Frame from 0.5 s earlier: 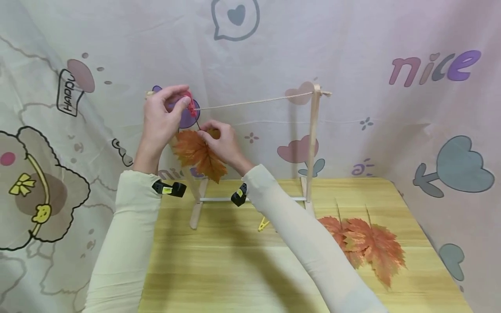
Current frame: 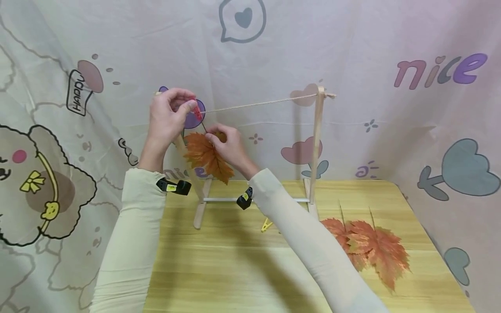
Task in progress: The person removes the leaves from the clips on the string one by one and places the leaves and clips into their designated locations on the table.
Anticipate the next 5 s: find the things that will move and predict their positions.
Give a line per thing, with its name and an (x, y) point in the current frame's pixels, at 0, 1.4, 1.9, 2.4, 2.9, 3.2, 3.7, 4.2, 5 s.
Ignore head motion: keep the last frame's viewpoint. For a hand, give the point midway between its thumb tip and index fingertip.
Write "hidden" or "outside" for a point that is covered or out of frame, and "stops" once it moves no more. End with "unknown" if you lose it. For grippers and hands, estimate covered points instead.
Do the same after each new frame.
red clothespin: (196, 111) (178, 96) (179, 97) (190, 117) (200, 134) (203, 151) (211, 179) (222, 196) (234, 213)
orange maple leaf: (208, 156) (224, 171) (232, 176) (239, 182) (249, 185) (256, 193) (269, 204) (287, 212) (320, 228)
left hand: (188, 98) (159, 84) (157, 87) (173, 108) (185, 129) (191, 145) (202, 175) (216, 193) (230, 214)
right hand: (199, 134) (215, 149) (221, 156) (229, 160) (240, 164) (250, 169) (265, 179) (288, 191) (322, 202)

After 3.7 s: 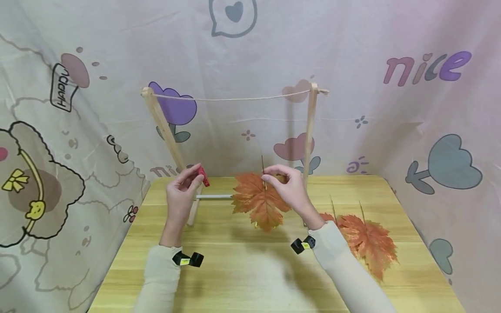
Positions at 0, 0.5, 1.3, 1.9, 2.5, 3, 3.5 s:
red clothespin: (204, 177) (215, 193) (227, 210) (234, 214) (234, 217) stops
orange maple leaf: (261, 200) (280, 209) (312, 223) (345, 230) (382, 236) (394, 250) (392, 252)
left hand: (195, 172) (209, 190) (223, 211) (230, 216) (231, 219) stops
right hand: (258, 176) (280, 187) (314, 198) (351, 200) (385, 208) (393, 221) (390, 226)

